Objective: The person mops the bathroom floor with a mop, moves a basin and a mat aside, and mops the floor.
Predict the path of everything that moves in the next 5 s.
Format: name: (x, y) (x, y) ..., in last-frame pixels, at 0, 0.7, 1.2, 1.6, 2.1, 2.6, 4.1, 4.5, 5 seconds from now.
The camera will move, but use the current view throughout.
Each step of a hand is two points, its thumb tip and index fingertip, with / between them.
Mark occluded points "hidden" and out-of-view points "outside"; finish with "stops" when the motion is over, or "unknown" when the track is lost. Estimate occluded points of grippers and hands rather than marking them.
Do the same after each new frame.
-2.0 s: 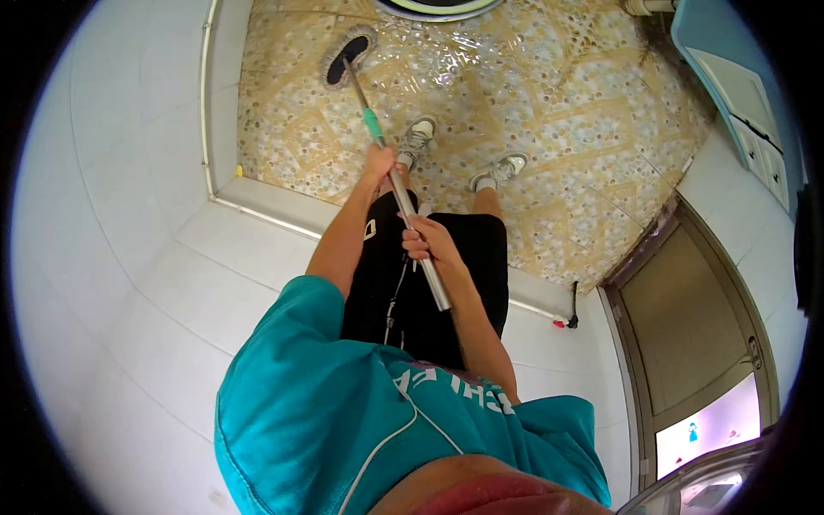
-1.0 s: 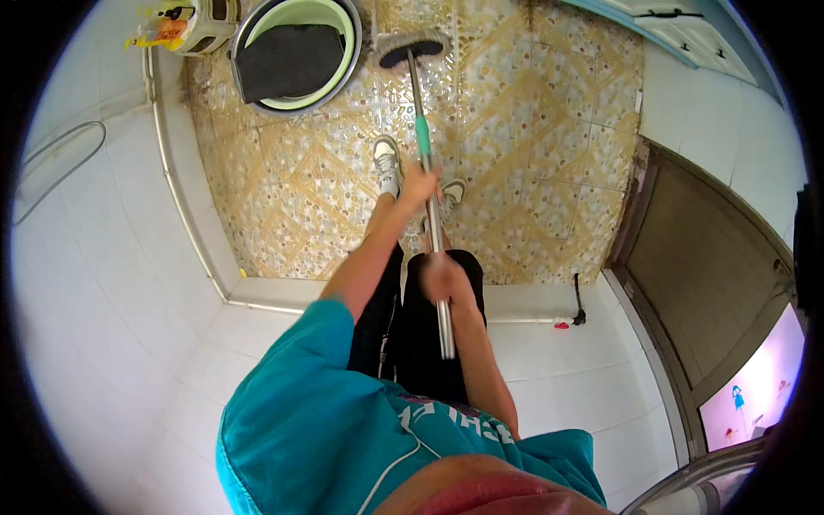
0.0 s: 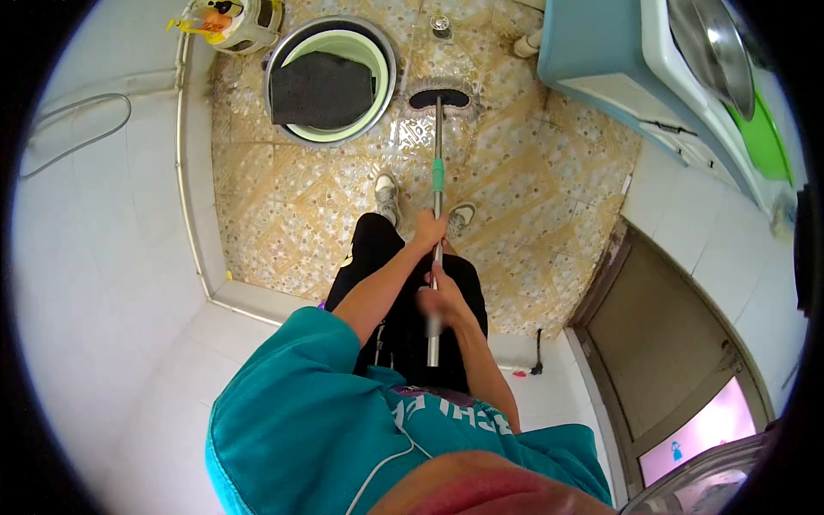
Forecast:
mop with metal handle and green collar: (438, 175) (343, 12) outside outside outside outside (499, 269) (448, 247) (330, 252)
left hand: (449, 214)/(445, 223) (365, 46)/(364, 53) (312, 7)/(317, 9) (345, 4)/(349, 10) (370, 19)/(376, 29) (352, 12)/(355, 20) (502, 308)/(495, 313) (460, 284)/(455, 292) (359, 269)/(359, 274)
right hand: (435, 264)/(428, 280) (348, 59)/(336, 72) (310, 6)/(308, 19) (360, 7)/(355, 19) (378, 31)/(369, 43) (364, 21)/(362, 28) (501, 361)/(490, 357) (458, 341)/(452, 342) (364, 319)/(363, 317)

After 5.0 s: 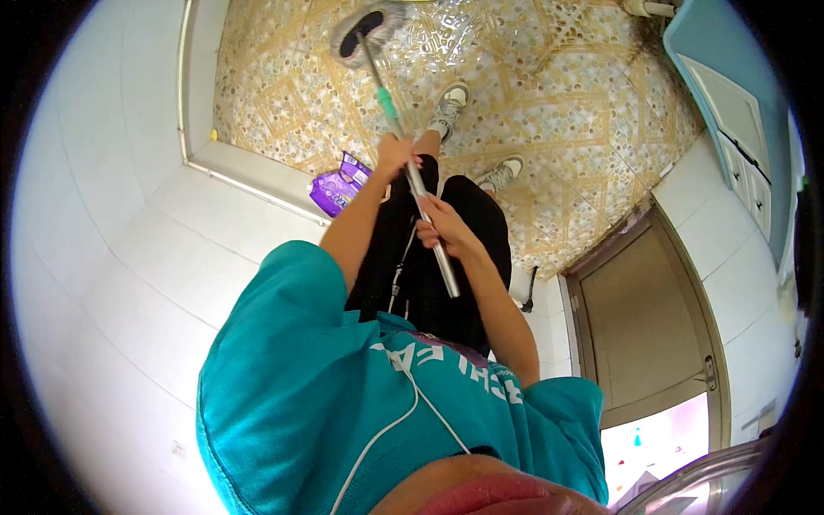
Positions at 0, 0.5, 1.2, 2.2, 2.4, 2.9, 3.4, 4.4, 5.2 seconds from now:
mop with metal handle and green collar: (386, 104) (433, 162) (570, 276) (582, 196) (572, 230) (593, 257) (510, 185) (422, 202) (627, 260)
left hand: (411, 137)/(406, 144) (441, 176)/(440, 181) (551, 300)/(544, 301) (558, 203)/(549, 206) (551, 245)/(541, 244) (566, 267)/(563, 267) (493, 210)/(489, 211) (436, 201)/(437, 204) (606, 277)/(599, 274)
right hand: (421, 199)/(413, 197) (464, 254)/(462, 253) (546, 350)/(540, 340) (553, 271)/(545, 279) (539, 307)/(533, 315) (558, 307)/(553, 317) (483, 275)/(472, 294) (477, 273)/(470, 277) (601, 338)/(600, 337)

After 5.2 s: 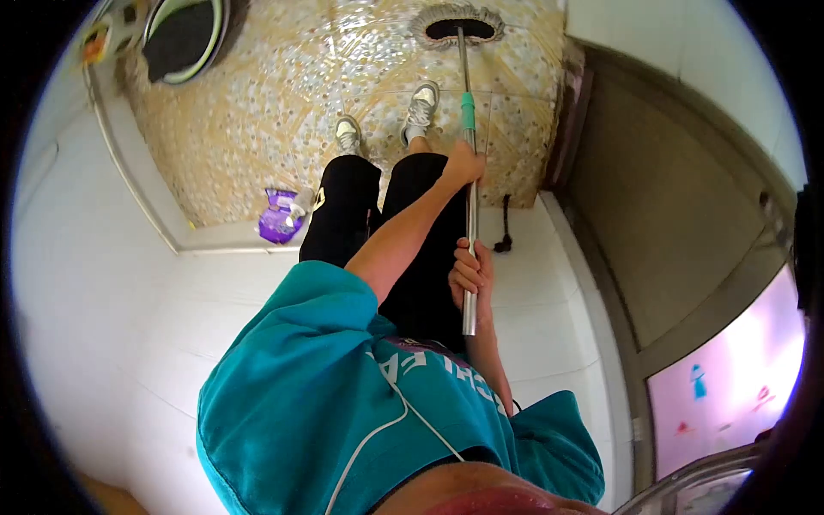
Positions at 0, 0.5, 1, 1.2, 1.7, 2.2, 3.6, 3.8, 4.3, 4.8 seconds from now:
mop with metal handle and green collar: (467, 112) (476, 179) (346, 173) (301, 160) (288, 128) (284, 146) (206, 11) outside outside outside
left hand: (480, 155)/(471, 157) (457, 203)/(451, 207) (338, 199)/(332, 200) (301, 188)/(299, 188) (306, 147)/(308, 155) (307, 166)/(315, 175) (231, 28)/(237, 42) outside/(222, 10) (212, 6)/(213, 18) (188, 7)/(190, 15)
right hand: (481, 245)/(467, 244) (421, 249)/(405, 249) (285, 244)/(275, 259) (253, 244)/(248, 262) (277, 221)/(282, 237) (296, 241)/(302, 257) (183, 85)/(185, 94) (177, 50)/(176, 61) (165, 61)/(164, 69) (152, 49)/(143, 62)

